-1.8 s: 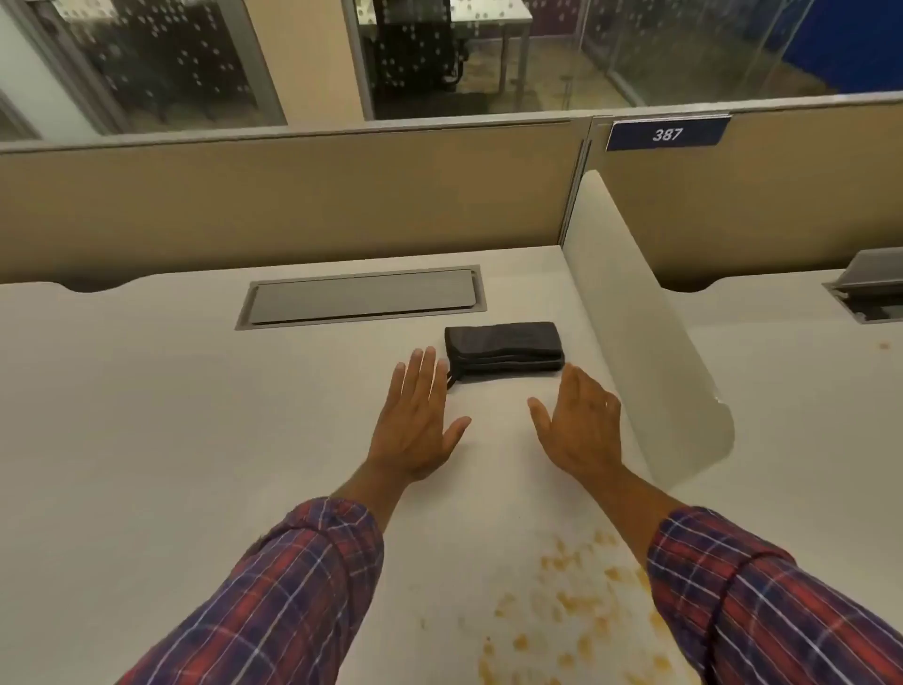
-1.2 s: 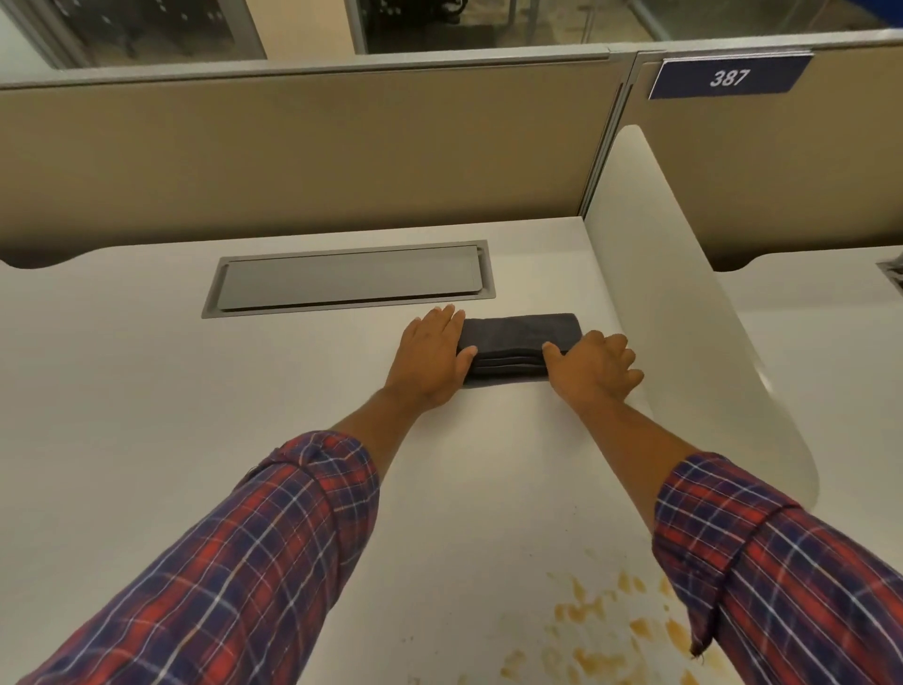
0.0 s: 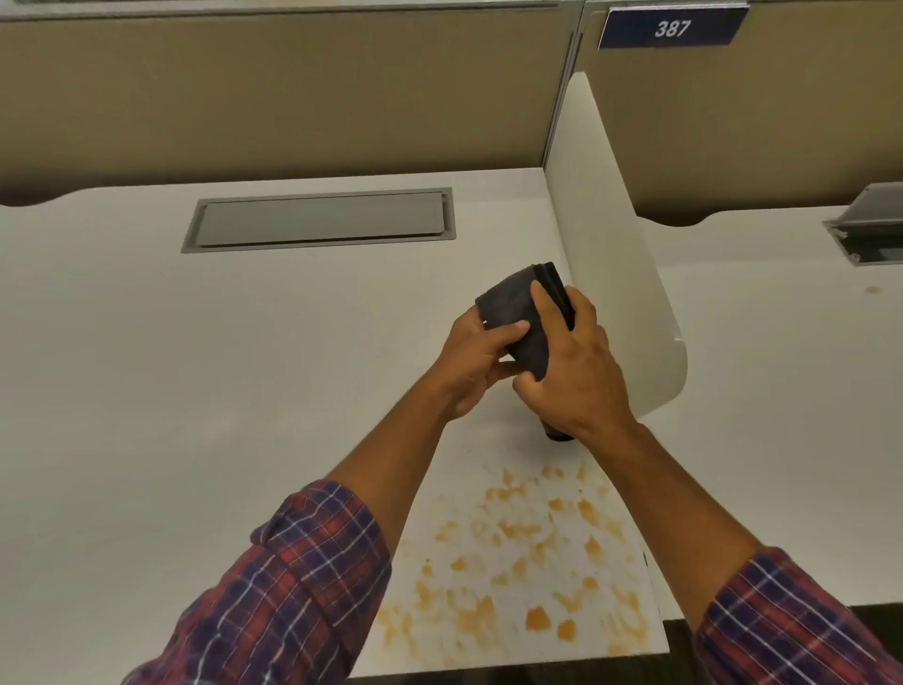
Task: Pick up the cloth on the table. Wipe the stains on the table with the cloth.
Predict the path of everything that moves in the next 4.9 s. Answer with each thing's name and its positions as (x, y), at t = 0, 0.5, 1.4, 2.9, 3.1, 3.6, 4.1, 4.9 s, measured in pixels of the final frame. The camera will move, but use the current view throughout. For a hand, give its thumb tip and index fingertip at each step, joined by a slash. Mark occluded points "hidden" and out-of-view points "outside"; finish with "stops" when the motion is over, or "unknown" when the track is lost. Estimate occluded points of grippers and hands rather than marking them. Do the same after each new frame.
dark gray folded cloth: (532, 346) (527, 375) (480, 385) (447, 405) (515, 356) (424, 416) (340, 521) outside
left hand: (529, 324)/(521, 300) (391, 389)/(370, 368) (306, 446)/(281, 410) (240, 499)/(215, 457) (240, 498)/(214, 456) (242, 499)/(214, 457) (237, 501)/(214, 458) (171, 557)/(173, 500)
right hand: (514, 373)/(542, 289) (520, 394)/(530, 338) (470, 392)/(474, 343) (457, 378)/(460, 337) (520, 346)/(532, 316) (418, 418)/(418, 374) (332, 528)/(321, 477) outside

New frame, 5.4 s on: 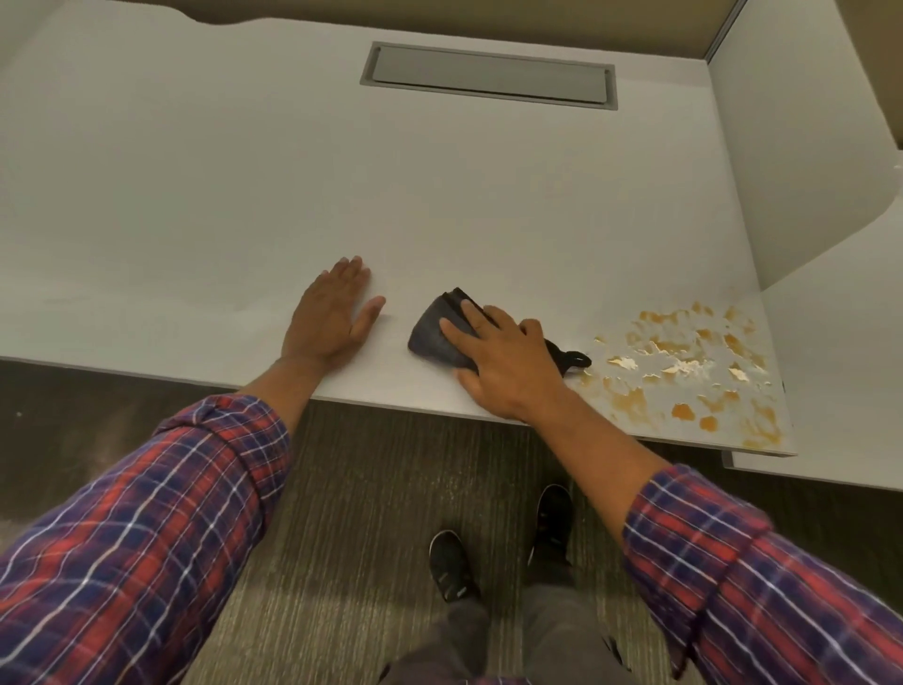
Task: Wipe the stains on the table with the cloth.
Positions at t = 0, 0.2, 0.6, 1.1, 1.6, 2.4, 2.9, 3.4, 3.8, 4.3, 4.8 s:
dark gray folded cloth: (468, 346) (468, 347) (429, 415) (489, 329) (452, 385) (757, 231) (699, 249) (708, 269) (726, 314) (732, 345) (739, 361)
left hand: (377, 301)/(359, 271) (376, 300)/(359, 271) (376, 299)/(358, 271) (377, 298)/(358, 273) (374, 299)/(358, 274) (530, 288)/(503, 255) (530, 285)/(505, 254) (529, 285)/(506, 253) (533, 285)/(508, 253) stops
right hand: (462, 361)/(451, 313) (455, 365)/(447, 318) (425, 428)/(412, 377) (466, 344)/(462, 294) (430, 417)/(406, 369) (739, 214)/(744, 181) (695, 253)/(690, 213) (707, 272)/(705, 224) (723, 316)/(717, 266) (728, 345)/(731, 293) (734, 353)/(751, 304)

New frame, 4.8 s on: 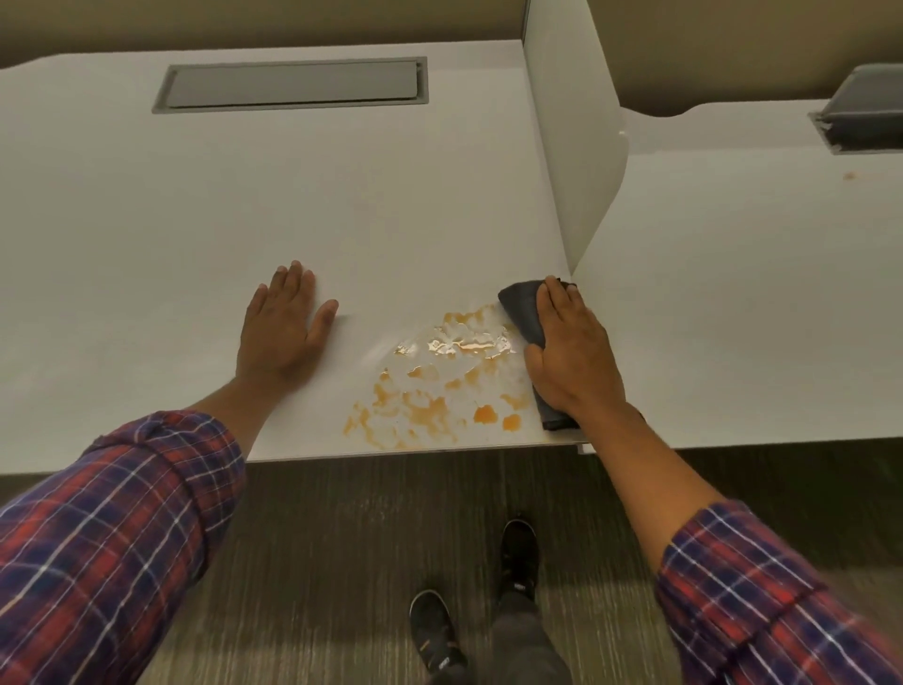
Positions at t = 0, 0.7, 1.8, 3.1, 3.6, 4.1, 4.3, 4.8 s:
dark gray folded cloth: (545, 350) (545, 379) (528, 328) (473, 346) (466, 370) (479, 363) (441, 374) (445, 365)
left hand: (325, 303)/(304, 274) (327, 302)/(302, 277) (330, 303)/(304, 275) (327, 303)/(303, 274) (331, 315)/(306, 279) (241, 351)/(223, 309) stops
right hand: (536, 343)/(549, 288) (535, 373)/(569, 325) (523, 310)/(542, 270) (470, 351)/(446, 302) (451, 363)/(468, 312) (458, 355)/(482, 308) (432, 376)/(443, 322) (430, 358)/(454, 309)

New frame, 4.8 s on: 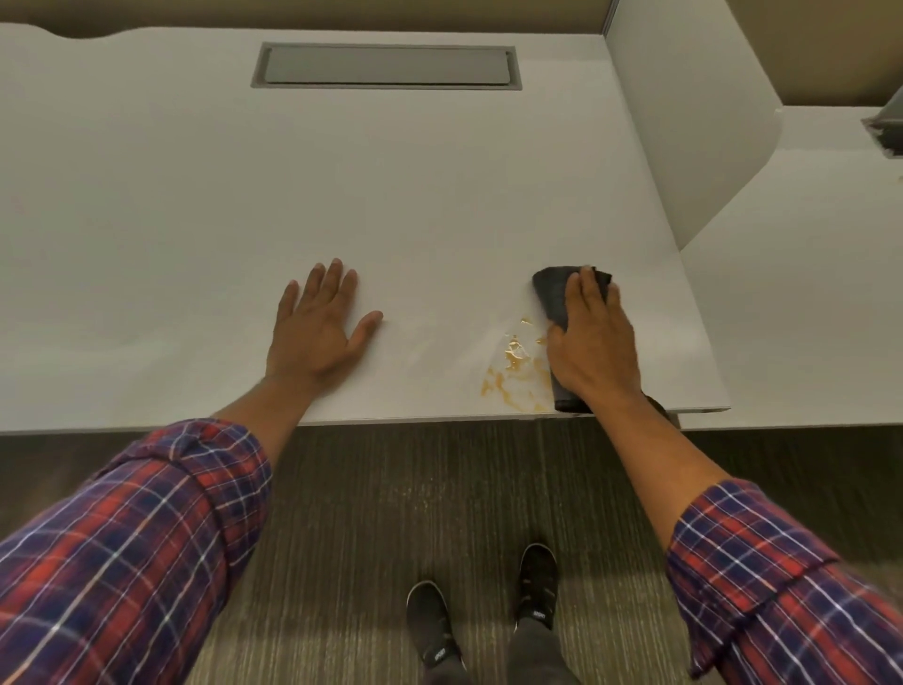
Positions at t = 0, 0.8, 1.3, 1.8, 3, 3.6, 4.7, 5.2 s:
dark gray folded cloth: (571, 333) (536, 349) (450, 369) (712, 322) (405, 365) (514, 322) (626, 265) (570, 261)
left hand: (372, 313)/(346, 272) (369, 312)/(345, 272) (329, 298)/(318, 266) (306, 317)/(277, 279) (293, 315)/(278, 280) (283, 315)/(277, 281) stops
right hand: (559, 326)/(580, 279) (526, 343)/(544, 296) (458, 344)/(452, 317) (708, 291)/(720, 265) (391, 374)/(395, 321) (525, 304)/(506, 297) (609, 259)/(632, 224) (556, 258)/(562, 217)

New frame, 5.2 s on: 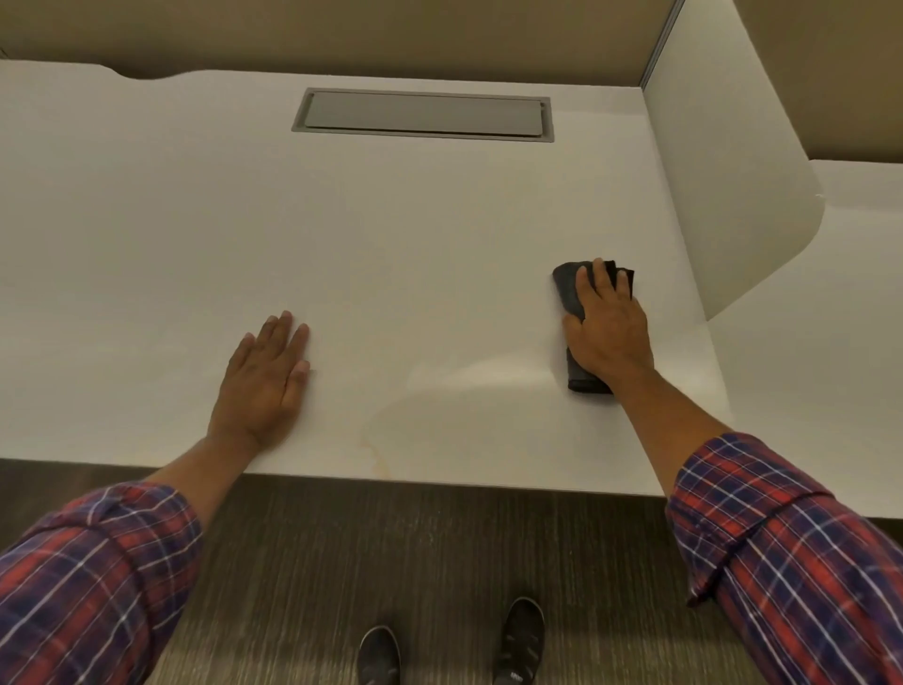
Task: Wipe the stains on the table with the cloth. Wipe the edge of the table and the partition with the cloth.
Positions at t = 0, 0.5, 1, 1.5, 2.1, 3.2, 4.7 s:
dark gray folded cloth: (590, 325) (488, 359) (386, 428) (291, 496) (423, 533) (850, 455) (722, 387)
left hand: (298, 362)/(295, 326) (302, 364)/(298, 327) (288, 359)/(287, 323) (279, 339)/(282, 323) (287, 345)/(292, 322) (698, 354)/(664, 310) (693, 350)/(677, 302)
right hand: (576, 322)/(585, 279) (467, 359)/(471, 314) (366, 431)/(365, 376) (261, 507)/(255, 455) (461, 505)/(447, 475) (858, 435)/(855, 400) (730, 377)/(729, 335)

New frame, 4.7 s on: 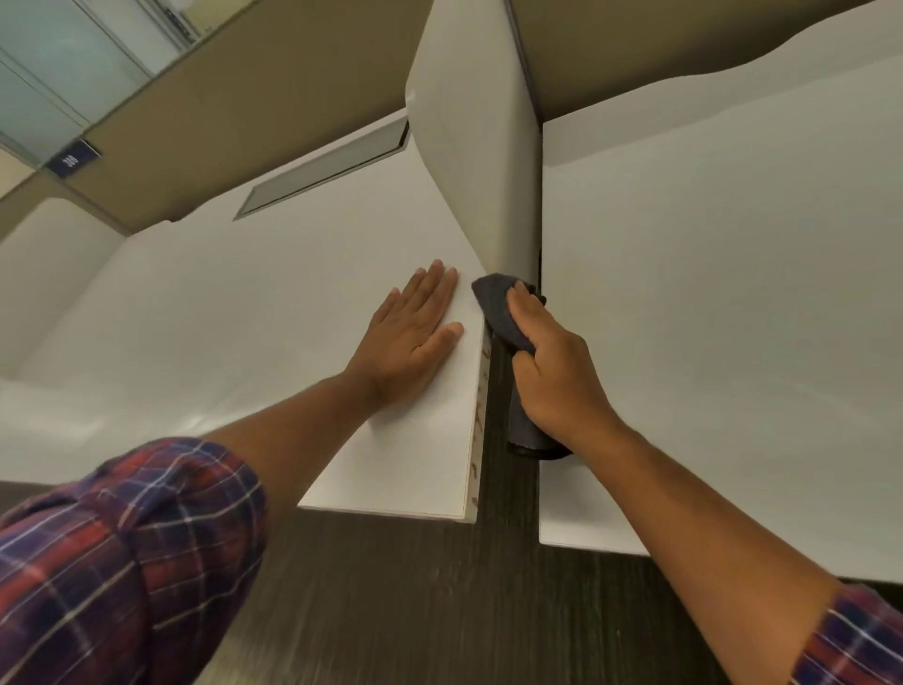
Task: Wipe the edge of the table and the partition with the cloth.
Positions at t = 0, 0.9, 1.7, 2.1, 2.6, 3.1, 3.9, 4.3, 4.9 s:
dark gray folded cloth: (523, 364) (522, 386) (512, 427) (574, 439) (511, 440) (557, 632) (522, 601) (602, 442) (510, 376)
right hand: (528, 349)/(518, 294) (523, 367)/(510, 306) (512, 415)/(499, 341) (589, 429)/(594, 358) (507, 430)/(510, 347) (541, 591)/(525, 493) (506, 566)/(457, 511) (618, 413)/(581, 344) (510, 346)/(474, 303)

